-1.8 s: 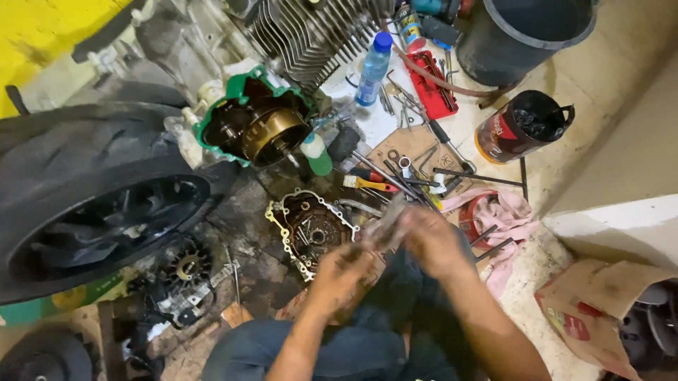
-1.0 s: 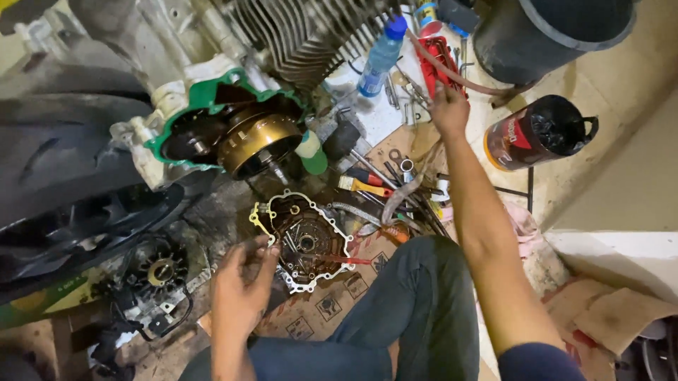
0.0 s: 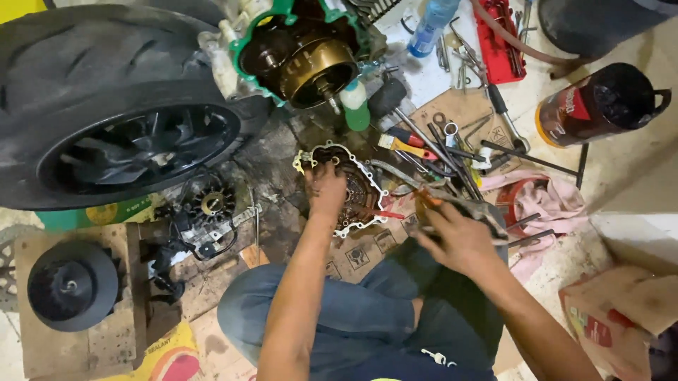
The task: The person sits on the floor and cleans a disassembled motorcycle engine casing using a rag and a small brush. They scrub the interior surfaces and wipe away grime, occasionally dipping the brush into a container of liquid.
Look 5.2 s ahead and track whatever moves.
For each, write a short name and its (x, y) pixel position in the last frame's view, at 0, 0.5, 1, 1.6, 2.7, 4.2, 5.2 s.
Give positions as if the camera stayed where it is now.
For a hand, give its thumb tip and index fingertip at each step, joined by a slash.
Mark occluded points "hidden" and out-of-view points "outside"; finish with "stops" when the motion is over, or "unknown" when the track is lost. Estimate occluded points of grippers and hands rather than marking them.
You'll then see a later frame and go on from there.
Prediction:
dirty grey-pink rag: (468, 212) (488, 212) stops
red-handled metal scraping tool: (378, 213) (378, 213) (388, 206) hidden (395, 211) (402, 199) (397, 207)
long steel bolt: hidden hidden (328, 159) (346, 190) (339, 200) (356, 206) (359, 207)
left hand: (335, 182)/(338, 177) (336, 175)/(336, 173) (335, 165)/(330, 163) (349, 202)/(341, 178) (342, 204)/(332, 195) (353, 212)/(364, 207) (354, 217)/(367, 211)
right hand: (416, 234)/(425, 215) (403, 227)/(403, 214) (400, 203)/(412, 204) (385, 228)/(384, 216) (413, 205)/(399, 202) (395, 195)/(417, 191) (393, 199)/(419, 190)

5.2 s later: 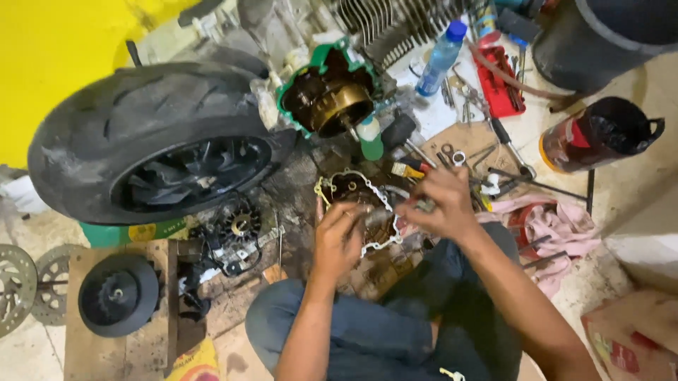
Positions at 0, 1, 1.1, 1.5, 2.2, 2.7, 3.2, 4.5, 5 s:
red-handled metal scraping tool: (398, 210) (386, 210) (391, 209) (402, 201) (394, 216) (404, 199) (405, 193) (411, 189) (400, 198)
left hand: (362, 218)/(373, 212) (375, 228)/(368, 222) (376, 226)/(368, 220) (368, 221)/(371, 216) (367, 225)/(377, 219) (369, 227)/(379, 229) (369, 218)/(379, 224) (370, 221)/(363, 216) (378, 227)/(366, 221)
right hand: (396, 207)/(418, 199) (386, 206)/(407, 211) (395, 201)/(414, 208) (402, 202)/(421, 205) (395, 209)/(419, 203) (402, 197)/(422, 195) (402, 194)/(424, 190) (415, 185)/(411, 209) (397, 200)/(418, 200)

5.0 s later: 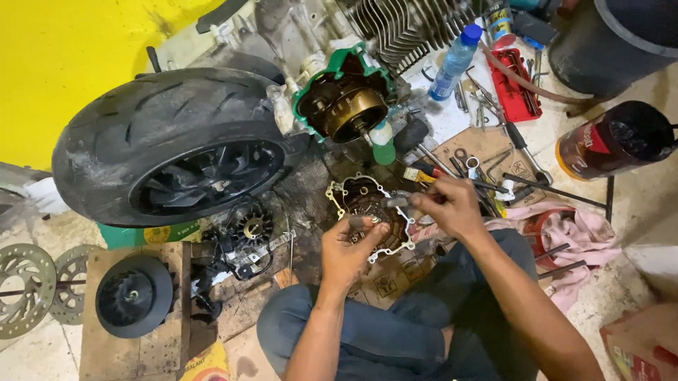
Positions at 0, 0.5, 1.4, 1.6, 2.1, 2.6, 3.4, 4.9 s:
dirty grey-pink rag: (496, 224) (496, 224) (496, 224) (452, 214) (473, 184) (463, 210) (468, 330) (450, 237)
red-handled metal scraping tool: (409, 201) (393, 216) (407, 233) stops
long steel bolt: (373, 221) (368, 215) (360, 203) (372, 207) (421, 227) hidden hidden (412, 220)
left hand: (387, 230)/(375, 224) (377, 229)/(380, 225) (363, 210)/(362, 205) (374, 216)/(376, 211) (416, 236)/(418, 231) (419, 246)/(419, 246) (416, 255)/(416, 257) (412, 234)/(417, 236)
right hand: (406, 203)/(427, 203) (392, 212)/(419, 202) (454, 214)/(458, 202) (472, 229)/(475, 223) (434, 233)/(434, 224) (437, 246)/(429, 239) (442, 269)/(444, 252) (421, 229)/(408, 219)

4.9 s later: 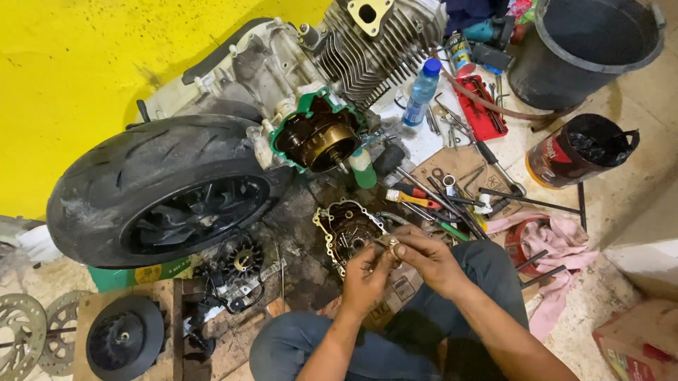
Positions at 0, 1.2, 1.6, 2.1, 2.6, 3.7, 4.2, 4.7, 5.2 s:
dirty grey-pink rag: (388, 250) (391, 262) (396, 252) (398, 248) (456, 240) (434, 219) (424, 230) (470, 233) (470, 233)
long steel bolt: hidden hidden hidden hidden hidden hidden hidden (347, 215) (331, 211)
left hand: (391, 257)/(396, 258) (389, 258)/(393, 253) (394, 257)/(395, 248) (394, 255)/(393, 246) (401, 266)/(381, 231) (327, 249)/(325, 234) (347, 233)/(346, 231) (355, 216)/(347, 213) (338, 220)/(334, 210)
right hand: (399, 251)/(387, 243) (403, 258)/(419, 269) (409, 245)/(424, 266) (408, 255)/(410, 263) (458, 215)/(469, 229) (462, 178)/(463, 181) (440, 254)/(438, 235) (393, 264)/(387, 256) (389, 257)/(387, 249)

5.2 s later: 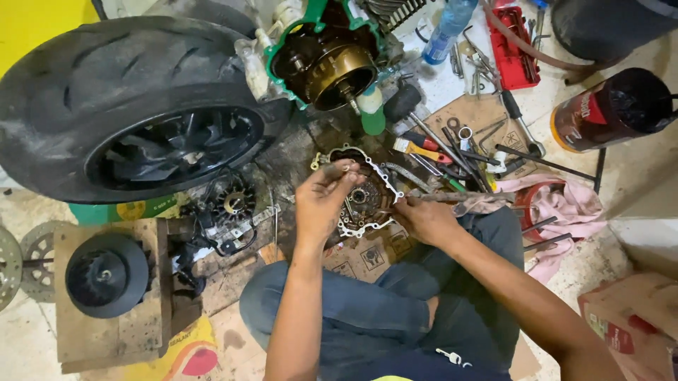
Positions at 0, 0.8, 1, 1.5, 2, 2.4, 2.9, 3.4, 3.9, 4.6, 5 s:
red-handled metal scraping tool: hidden (408, 192) (392, 197) (411, 184) (404, 187) (402, 207) (404, 196) (404, 190) (414, 189) (398, 185) (396, 203)
long steel bolt: (346, 168) (364, 193) (367, 195) (374, 200) (376, 202) hidden hidden hidden (372, 197) (363, 202) hidden
left hand: (354, 180)/(350, 167) (371, 203)/(363, 197) (378, 208)/(370, 201) (373, 208)/(377, 198) (375, 208)/(384, 199) (374, 209)/(386, 204) (381, 209)/(386, 209) (380, 209)/(387, 207) (385, 213)/(380, 202) (387, 211)/(375, 204) (392, 212)/(377, 205)
right hand: (401, 219)/(399, 210) (419, 191)/(433, 204) (394, 193)/(424, 197) (402, 189)/(436, 186) (400, 189)/(436, 183) (401, 199)/(435, 190) (400, 189)/(433, 185) (402, 182)/(434, 181) (404, 188)/(437, 186) (397, 185)/(427, 180) (394, 195)/(428, 191)

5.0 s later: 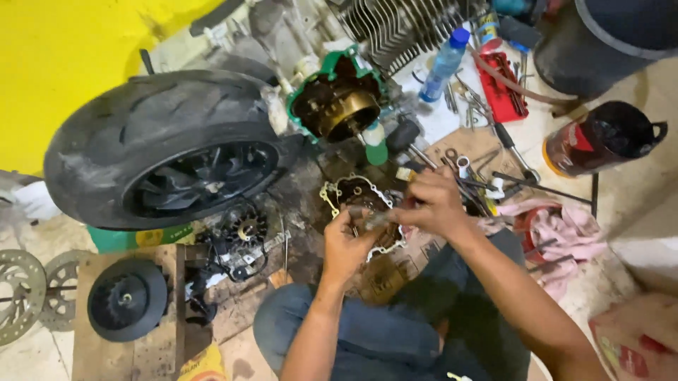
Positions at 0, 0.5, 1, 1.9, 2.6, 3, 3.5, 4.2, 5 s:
dirty grey-pink rag: (492, 224) (492, 224) (492, 224) (492, 224) (492, 224) (492, 224) (492, 224) (453, 224) (443, 251)
red-handled metal scraping tool: (390, 216) (393, 214) (393, 213) (394, 198) (400, 203) (400, 208) hidden hidden hidden
long steel bolt: hidden hidden hidden (367, 213) (369, 216) (366, 211) (362, 205) (423, 229) hidden
left hand: (387, 225)/(373, 220) (378, 219)/(381, 215) (378, 217)/(376, 217) (374, 222)/(375, 205) (372, 224)/(377, 196) (371, 226)/(377, 193) (367, 218)/(358, 196) (430, 243)/(431, 241) (432, 272)/(426, 283)
right hand: (388, 208)/(418, 204) (393, 208)/(424, 201) (393, 210)/(423, 202) (400, 200)/(421, 195) (401, 203)/(420, 195) (405, 197)/(421, 191) (403, 233)/(401, 218) (467, 232)/(467, 220) (458, 278)/(446, 274)

